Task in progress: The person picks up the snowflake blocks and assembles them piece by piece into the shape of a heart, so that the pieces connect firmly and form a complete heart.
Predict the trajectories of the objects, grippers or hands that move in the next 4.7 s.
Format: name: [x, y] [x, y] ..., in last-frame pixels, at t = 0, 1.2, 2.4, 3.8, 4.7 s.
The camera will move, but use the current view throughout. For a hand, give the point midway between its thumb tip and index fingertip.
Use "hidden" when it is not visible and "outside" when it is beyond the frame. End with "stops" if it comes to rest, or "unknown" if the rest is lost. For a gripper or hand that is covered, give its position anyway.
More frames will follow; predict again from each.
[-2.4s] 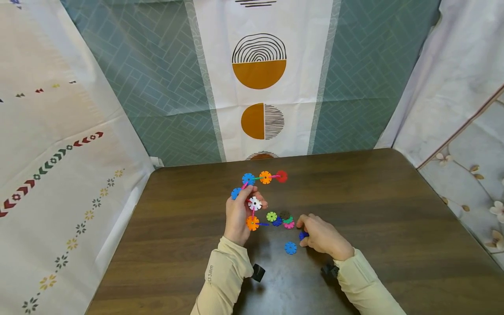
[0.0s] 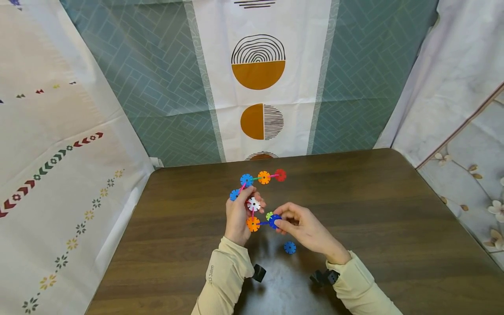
multicolored snowflake block chain: [254, 202] [254, 198] [254, 190] [252, 190] [257, 192]
dark blue snowflake block: [275, 222] [272, 217] [272, 209] [273, 207] [277, 212]
light blue snowflake block: [290, 248] [290, 248] [290, 248] [288, 204] [284, 204]
left hand: [253, 189] [255, 186] [270, 198] [269, 199] [273, 204]
right hand: [273, 220] [270, 215] [281, 211] [284, 205] [283, 201]

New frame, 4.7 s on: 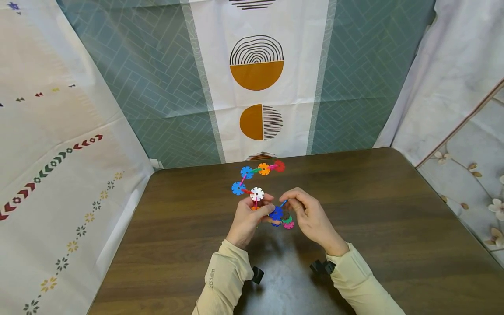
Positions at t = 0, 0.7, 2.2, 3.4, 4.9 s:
right hand: [282, 201] [281, 203] [273, 208] [274, 208] [286, 200]

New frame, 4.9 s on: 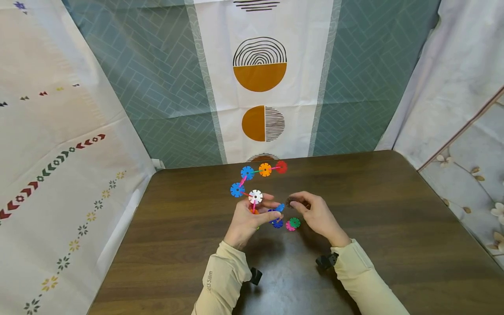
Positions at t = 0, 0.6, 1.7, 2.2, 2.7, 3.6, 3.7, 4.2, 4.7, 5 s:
multicolored snowflake block chain: [255, 195] [257, 196] [258, 195] [256, 195] [256, 194] [276, 172] [282, 179] [266, 178] [258, 178] [259, 178]
dark blue snowflake block: [273, 212] [275, 212] [276, 211] [275, 211] [276, 210] [262, 192] [260, 191] [243, 189] [235, 189] [237, 190]
light blue snowflake block: [280, 207] [283, 209] [283, 210] [281, 208] [282, 209] [272, 199] [269, 201] [251, 200] [246, 200] [247, 200]
brown snowflake block: [291, 201] [289, 197] [287, 201] [285, 201] [284, 202] [278, 203] [275, 204] [257, 207] stops
left hand: [275, 207] [277, 208] [277, 208] [276, 207] [276, 206] [263, 188] [265, 186] [252, 182] [245, 182] [246, 183]
right hand: [288, 202] [287, 196] [285, 199] [282, 199] [282, 202] [280, 205] [276, 207] [276, 211] [289, 214] [290, 229]

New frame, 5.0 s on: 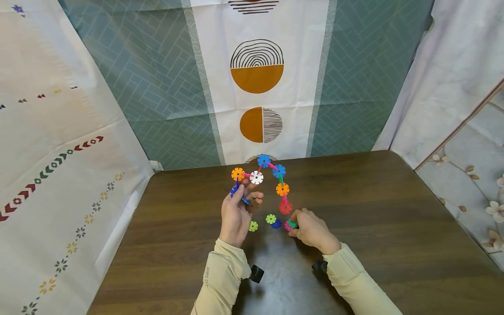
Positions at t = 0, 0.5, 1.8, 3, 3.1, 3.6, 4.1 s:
multicolored snowflake block chain: [257, 179] [256, 179] [258, 178] [264, 181] [265, 181] [271, 178] [269, 175]
dark blue snowflake block: [235, 191] [234, 191] [237, 193] [243, 194] [244, 194] [251, 187] [249, 183]
light blue snowflake block: [245, 200] [245, 201] [248, 202] [253, 204] [254, 204] [254, 197] [254, 191]
brown snowflake block: [252, 208] [251, 208] [256, 209] [259, 208] [260, 208] [262, 203] [259, 198]
green snowflake block: [293, 224] [292, 225] [264, 213] [264, 213] [265, 212] [266, 209] [265, 205]
left hand: [244, 183] [243, 184] [246, 185] [251, 187] [252, 187] [258, 188] [257, 193]
right hand: [288, 229] [288, 230] [262, 217] [262, 219] [262, 219] [263, 213] [267, 213]

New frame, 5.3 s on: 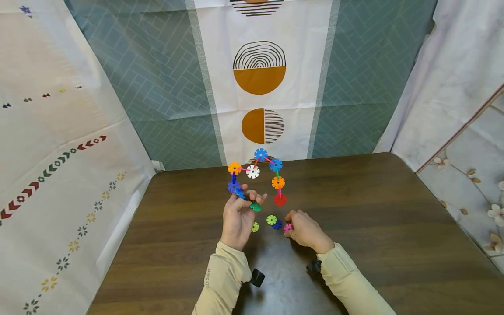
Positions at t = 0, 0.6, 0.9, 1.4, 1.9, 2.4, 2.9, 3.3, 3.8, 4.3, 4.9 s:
multicolored snowflake block chain: [254, 174] [254, 175] [257, 176] [257, 176] [260, 177] [259, 176] [264, 176] [266, 172] [270, 168] [262, 168] [256, 167]
dark blue snowflake block: [234, 187] [235, 188] [237, 188] [238, 188] [240, 189] [240, 188] [243, 187] [245, 182] [249, 178] [242, 178] [236, 177]
light blue snowflake block: [241, 194] [242, 195] [243, 195] [244, 195] [247, 196] [247, 195] [250, 195] [251, 189] [255, 185] [250, 186] [243, 185]
brown snowflake block: [248, 200] [250, 202] [251, 202] [252, 201] [254, 202] [255, 201] [257, 201] [260, 196] [263, 191] [258, 190] [252, 189]
green snowflake block: [255, 207] [257, 208] [259, 208] [260, 207] [261, 208] [263, 208] [265, 208] [267, 204] [269, 199] [264, 197] [258, 196]
pink snowflake block: [288, 227] [276, 220] [271, 215] [270, 214] [271, 214] [272, 212] [273, 210] [274, 207] [277, 202] [272, 203] [266, 202]
left hand: [246, 193] [247, 195] [249, 195] [250, 195] [252, 196] [253, 196] [256, 196] [259, 190] [268, 202] [264, 200] [258, 199]
right hand: [284, 231] [272, 225] [268, 219] [267, 219] [266, 218] [267, 216] [267, 215] [269, 211] [273, 205] [279, 206] [272, 224]

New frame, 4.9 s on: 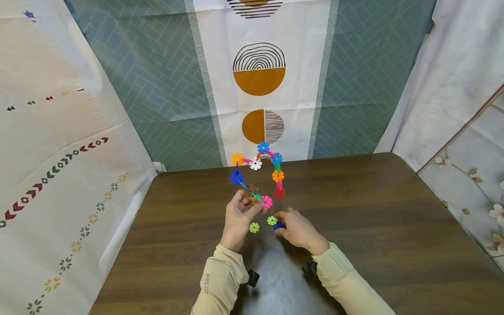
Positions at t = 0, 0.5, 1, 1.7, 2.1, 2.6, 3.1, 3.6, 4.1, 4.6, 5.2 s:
multicolored snowflake block chain: [256, 168] [255, 168] [253, 168] [250, 169] [248, 169] [252, 168] [250, 169] [254, 168] [255, 165] [251, 167] [243, 167]
dark blue snowflake block: [236, 178] [235, 177] [234, 178] [231, 178] [230, 177] [232, 177] [232, 180] [235, 176] [234, 171] [232, 176] [222, 177]
light blue snowflake block: [243, 186] [243, 185] [241, 185] [239, 184] [238, 183] [241, 183] [241, 186] [243, 183] [242, 179] [240, 183] [229, 184]
brown snowflake block: [252, 190] [251, 190] [250, 190] [248, 189] [246, 188] [248, 187] [249, 189] [251, 187] [248, 185] [246, 189] [237, 190]
green snowflake block: [257, 197] [256, 196] [255, 196] [253, 195] [252, 193] [253, 193] [256, 194] [256, 193] [254, 191] [253, 194] [245, 195]
pink snowflake block: [266, 202] [265, 201] [265, 201] [263, 199] [261, 198] [263, 198] [267, 199] [267, 198] [263, 196] [263, 199] [255, 197]
lime green snowflake block: [272, 220] [272, 220] [272, 221] [272, 206] [271, 204] [272, 204] [274, 203] [271, 205] [268, 204] [270, 205] [263, 204]
right hand: [272, 225] [271, 225] [272, 226] [271, 212] [268, 209] [269, 210] [270, 209] [269, 210] [269, 204] [270, 211] [271, 225]

